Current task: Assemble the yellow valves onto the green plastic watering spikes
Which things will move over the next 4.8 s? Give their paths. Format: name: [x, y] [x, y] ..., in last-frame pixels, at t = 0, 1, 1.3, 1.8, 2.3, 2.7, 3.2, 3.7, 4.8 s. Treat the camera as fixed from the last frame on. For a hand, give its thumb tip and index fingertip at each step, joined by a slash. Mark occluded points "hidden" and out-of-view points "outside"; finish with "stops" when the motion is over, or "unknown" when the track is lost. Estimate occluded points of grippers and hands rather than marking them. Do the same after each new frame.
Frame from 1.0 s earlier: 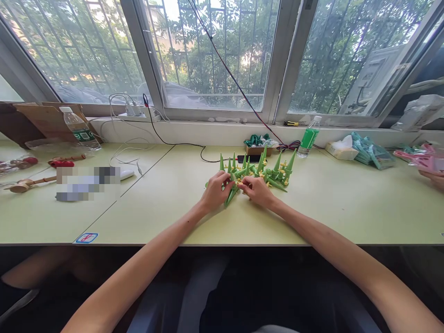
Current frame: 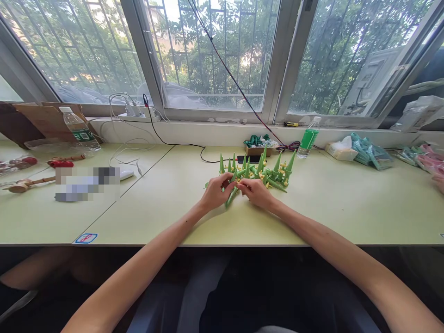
green plastic watering spike: [232, 194] [232, 194] [232, 195] [223, 181] [223, 145] [230, 157] stops
green plastic watering spike: hidden hidden hidden hidden [205, 204] [205, 204] [205, 204] [201, 204] [213, 190]
small yellow valve: [237, 183] [237, 183] [236, 184] [232, 180] [228, 153] hidden hidden hidden hidden
left hand: [235, 183]/[234, 184] [235, 182]/[234, 184] [235, 183]/[233, 184] [229, 176]/[228, 178] [228, 147]/[226, 149] [232, 155]/[230, 157] [221, 160]/[219, 163] [218, 200]/[213, 197] [220, 182]/[212, 181]

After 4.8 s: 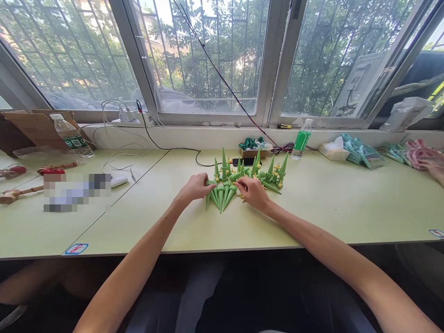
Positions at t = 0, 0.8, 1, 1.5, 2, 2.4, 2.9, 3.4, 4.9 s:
green plastic watering spike: [208, 194] [232, 175] [228, 173] [228, 181] [231, 185] stops
left hand: [215, 186]/[207, 186] [237, 181]/[234, 172] [235, 176]/[232, 171] [231, 169]/[228, 174] [236, 173]/[229, 178] stops
right hand: [237, 184]/[237, 189] [241, 192]/[237, 189] [240, 189]/[237, 189] [238, 180]/[235, 182] [236, 182]/[234, 181] [238, 181]/[235, 181] [238, 182]/[235, 181] [238, 181]/[236, 180] [234, 184]/[234, 182]

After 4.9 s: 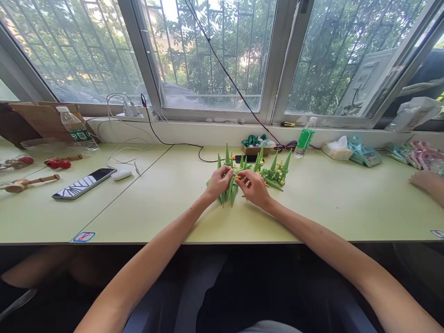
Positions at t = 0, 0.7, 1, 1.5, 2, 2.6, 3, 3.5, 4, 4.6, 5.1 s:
green plastic watering spike: [232, 181] [238, 173] [239, 172] [239, 172] [238, 175] [239, 179] [241, 175] [242, 175] [242, 173] [241, 174] [241, 180]
left hand: [237, 170]/[233, 175] [236, 172]/[235, 177] [237, 173]/[235, 181] [238, 172]/[237, 176] [241, 173]/[238, 175] [236, 165]/[236, 182] [239, 169]/[239, 178] [243, 183]/[242, 167] [238, 168]/[236, 179] [241, 171]/[240, 181] [246, 185]/[241, 175]
right hand: [236, 179]/[236, 178] [234, 181]/[238, 182] [239, 177]/[245, 188] [240, 175]/[244, 186] [242, 174]/[247, 184] [246, 171]/[250, 183] [248, 171]/[251, 182] [247, 170]/[252, 183] [248, 169]/[252, 181] [246, 172]/[250, 182] [246, 172]/[250, 183]

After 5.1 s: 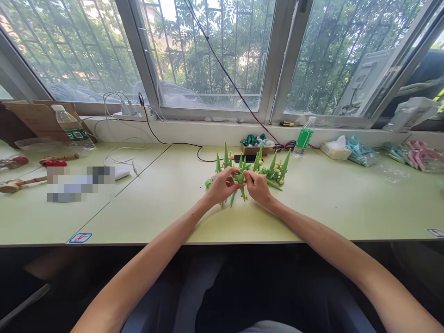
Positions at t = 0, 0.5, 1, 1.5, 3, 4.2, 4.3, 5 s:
left hand: [245, 185]/[240, 175] [235, 165]/[237, 175] [242, 175]/[241, 176] [243, 187]/[244, 173] [244, 179]/[239, 171] [244, 182]/[241, 171] [246, 183]/[241, 170] [239, 171]/[238, 175]

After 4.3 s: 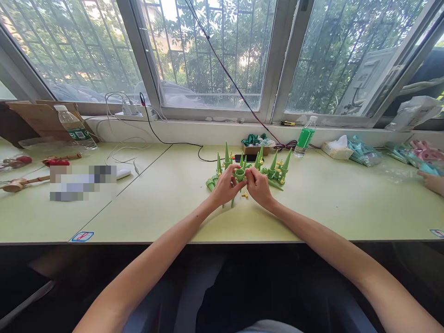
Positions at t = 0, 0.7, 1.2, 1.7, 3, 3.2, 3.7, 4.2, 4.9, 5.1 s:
left hand: [247, 182]/[241, 170] [239, 170]/[238, 174] [243, 182]/[241, 167] [240, 185]/[245, 171] [239, 178]/[235, 184] [241, 179]/[233, 186] stops
right hand: [247, 170]/[249, 180] [246, 172]/[247, 181] [245, 171]/[248, 181] [243, 170]/[247, 180] [239, 177]/[243, 182] [238, 178]/[241, 183] [240, 177]/[241, 184] [240, 177]/[244, 183] [235, 181]/[242, 184] [234, 182]/[243, 184]

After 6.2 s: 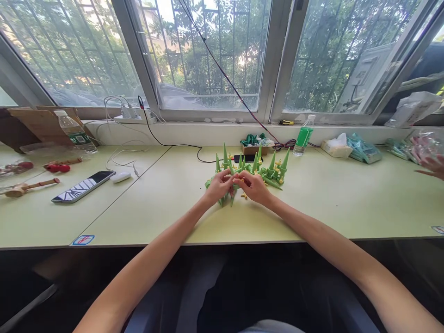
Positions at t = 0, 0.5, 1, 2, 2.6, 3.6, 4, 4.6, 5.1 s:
green plastic watering spike: [232, 172] [237, 177] [241, 174] [239, 182] [239, 183] [239, 185] [237, 186] [237, 184] [233, 187]
left hand: [241, 175]/[233, 181] [236, 171]/[226, 181] [244, 185]/[234, 190] [233, 181]/[236, 180] [233, 183]/[237, 184] [236, 172]/[238, 181] [245, 184]/[237, 189] [241, 184]/[232, 190] [238, 178]/[228, 185]
right hand: [235, 179]/[240, 184] [244, 172]/[247, 180] [253, 166]/[251, 173] [245, 178]/[240, 176] [246, 180]/[239, 178] [245, 178]/[239, 178] [243, 178]/[237, 181] [244, 182]/[238, 178] [244, 188]/[237, 184]

